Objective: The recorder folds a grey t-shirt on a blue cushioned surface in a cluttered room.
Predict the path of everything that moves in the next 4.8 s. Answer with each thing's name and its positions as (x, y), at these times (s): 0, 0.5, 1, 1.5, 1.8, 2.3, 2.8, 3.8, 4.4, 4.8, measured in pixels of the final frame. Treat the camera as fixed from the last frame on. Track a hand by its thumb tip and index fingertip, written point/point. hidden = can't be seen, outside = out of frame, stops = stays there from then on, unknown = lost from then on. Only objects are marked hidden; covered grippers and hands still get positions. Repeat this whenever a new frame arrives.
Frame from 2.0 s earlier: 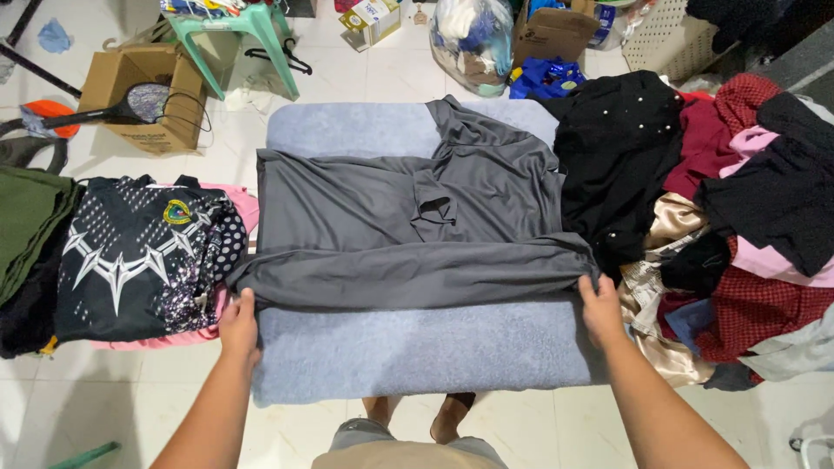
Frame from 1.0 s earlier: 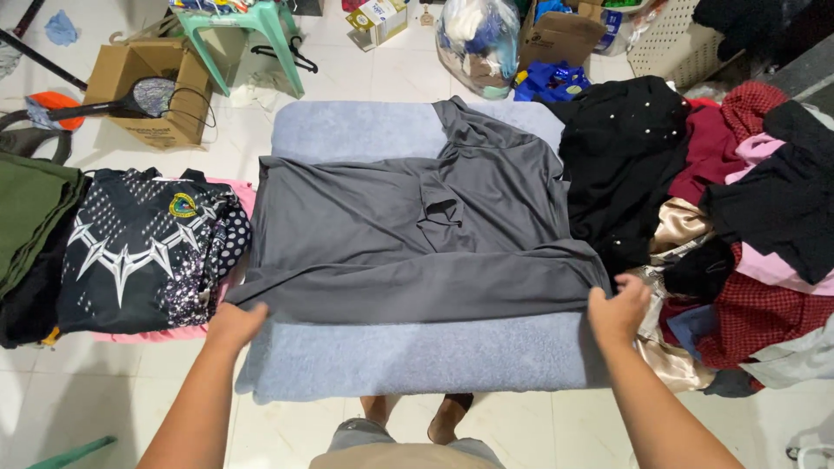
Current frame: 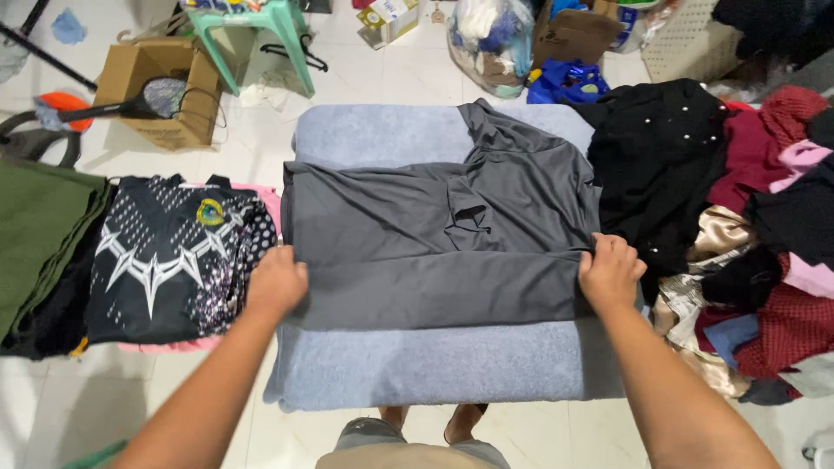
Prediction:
grey t-shirt: (446, 245) (451, 231) (466, 239) (492, 233) (499, 231) (480, 236) (474, 239) (473, 235) (467, 236) (479, 229)
left hand: (300, 265)/(287, 254) (398, 247)/(388, 217) (476, 221)/(481, 200) (476, 96)/(473, 97) (496, 64)/(500, 58) (431, 167)/(428, 176) (491, 188)/(483, 177) (507, 160)/(492, 156) (458, 220)/(435, 188) (466, 111)/(460, 123)
right hand: (583, 255)/(594, 238) (555, 284)/(579, 258) (561, 290)/(576, 255) (556, 294)/(576, 250) (552, 298)/(579, 249) (558, 284)/(577, 251) (563, 276)/(576, 244) (562, 284)/(578, 247) (546, 280)/(555, 242) (544, 265)/(551, 240)

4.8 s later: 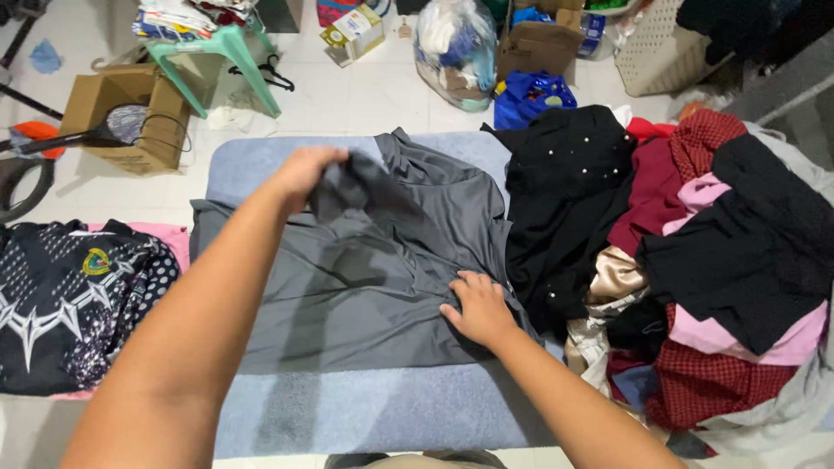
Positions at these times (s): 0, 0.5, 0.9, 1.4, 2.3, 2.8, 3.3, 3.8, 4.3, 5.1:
grey t-shirt: (369, 278) (369, 288) (371, 314) (363, 302) (367, 293) (363, 289) (368, 290) (369, 288) (370, 282) (380, 274)
left hand: (344, 157)/(344, 168) (415, 183)/(425, 173) (398, 287)/(409, 252) (421, 415)/(425, 386) (420, 318)/(423, 306) (467, 308)/(469, 296) (447, 347)/(444, 331) (447, 351)/(431, 353) (431, 288)/(418, 279) (462, 212)/(461, 200)
right hand: (444, 311)/(453, 283) (437, 253)/(453, 204) (497, 236)/(488, 216) (496, 347)/(489, 329) (473, 335)/(480, 327) (494, 291)/(488, 290) (492, 329)/(489, 325) (503, 355)/(519, 335) (449, 348)/(456, 307) (444, 338)/(450, 296)

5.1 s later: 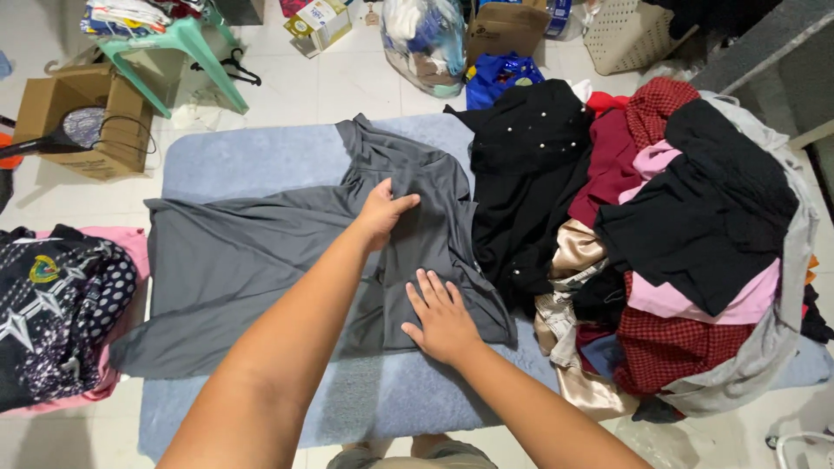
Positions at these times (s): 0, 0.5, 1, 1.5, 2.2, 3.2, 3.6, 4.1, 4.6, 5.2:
grey t-shirt: (336, 267) (327, 273) (330, 280) (336, 270) (327, 266) (329, 264) (326, 255) (299, 256) (312, 271) (318, 284)
left hand: (417, 199)/(416, 187) (419, 292)/(410, 281) (400, 371)/(409, 357) (415, 285)/(394, 287) (400, 280)/(381, 285) (353, 134)/(340, 151) (339, 96)/(352, 103) (373, 197)/(380, 186) (336, 181)/(369, 208) (350, 253)/(360, 237)
right hand: (406, 328)/(411, 285) (438, 288)/(432, 275) (444, 318)/(455, 286) (435, 276)/(441, 257) (433, 284)/(429, 274) (386, 253)/(394, 222) (386, 250)/(394, 220) (408, 139)/(387, 153) (390, 203)/(379, 187) (422, 225)/(422, 226)

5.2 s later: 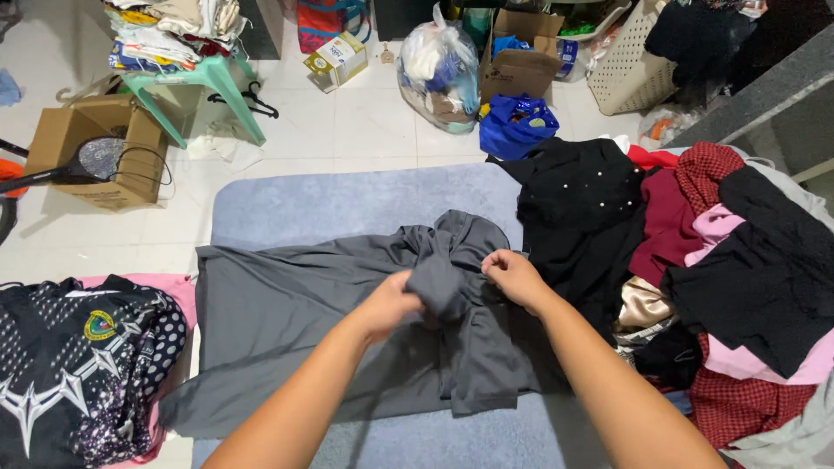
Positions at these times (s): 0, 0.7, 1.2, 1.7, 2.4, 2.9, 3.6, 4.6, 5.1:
grey t-shirt: (384, 332) (374, 331) (371, 320) (377, 326) (386, 337) (377, 346) (366, 342) (349, 341) (343, 360)
left hand: (422, 301)/(431, 285) (356, 332)/(354, 333) (453, 298)/(423, 274) (400, 250)/(412, 244) (417, 362)/(426, 331) (409, 372)/(408, 365) (252, 275)/(256, 244) (189, 270)/(192, 263) (170, 379)/(174, 363)
right hand: (485, 270)/(483, 272) (480, 245)/(491, 212) (518, 222)/(520, 211) (519, 227)/(514, 224) (526, 282)/(517, 275) (485, 307)/(489, 302) (396, 293)/(401, 286) (447, 289)/(436, 266) (460, 342)/(433, 306)

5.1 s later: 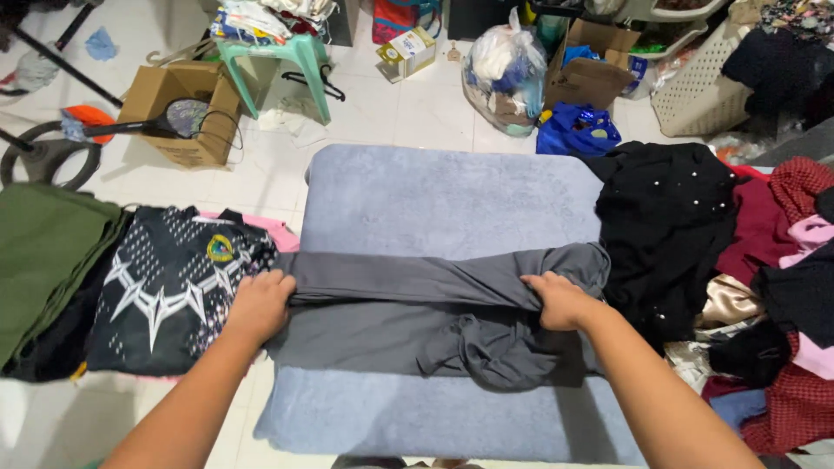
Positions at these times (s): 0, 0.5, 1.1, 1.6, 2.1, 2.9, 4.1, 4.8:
grey t-shirt: (437, 313) (449, 320) (452, 319) (463, 321) (486, 326) (491, 334) (482, 320) (482, 319)
left hand: (283, 304)/(288, 291) (302, 293)/(268, 281) (300, 299)/(290, 297) (469, 328)/(461, 315) (570, 408)/(557, 372) (567, 428)/(561, 369) (510, 256)/(488, 235) (535, 326)/(524, 327)
right hand: (548, 314)/(522, 278) (595, 298)/(610, 304) (625, 295)/(623, 305) (581, 305)/(591, 317) (573, 337)/(563, 338) (559, 328)/(541, 331) (591, 351)/(609, 332) (606, 343)/(604, 341)

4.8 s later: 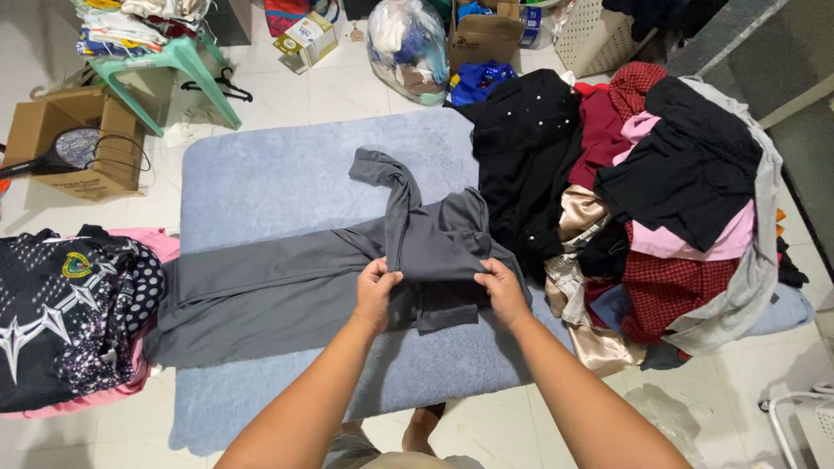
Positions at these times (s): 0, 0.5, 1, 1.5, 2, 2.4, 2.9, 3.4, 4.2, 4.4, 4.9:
left hand: (401, 274)/(390, 278) (408, 298)/(390, 289) (380, 252)/(366, 248) (410, 194)/(371, 181) (362, 178)/(363, 180) (360, 156)/(365, 160) (368, 137)/(385, 134) (408, 219)/(435, 194) (389, 288)/(375, 272) (390, 281)/(379, 286) (345, 292)/(338, 291)
right hand: (477, 276)/(476, 275) (474, 304)/(483, 300) (438, 279)/(447, 254) (413, 293)/(413, 261) (413, 292)/(414, 260) (412, 292)/(413, 259) (390, 268)/(398, 230) (419, 247)/(417, 235) (443, 285)/(457, 270) (458, 278)/(481, 259) (426, 275)/(441, 253)

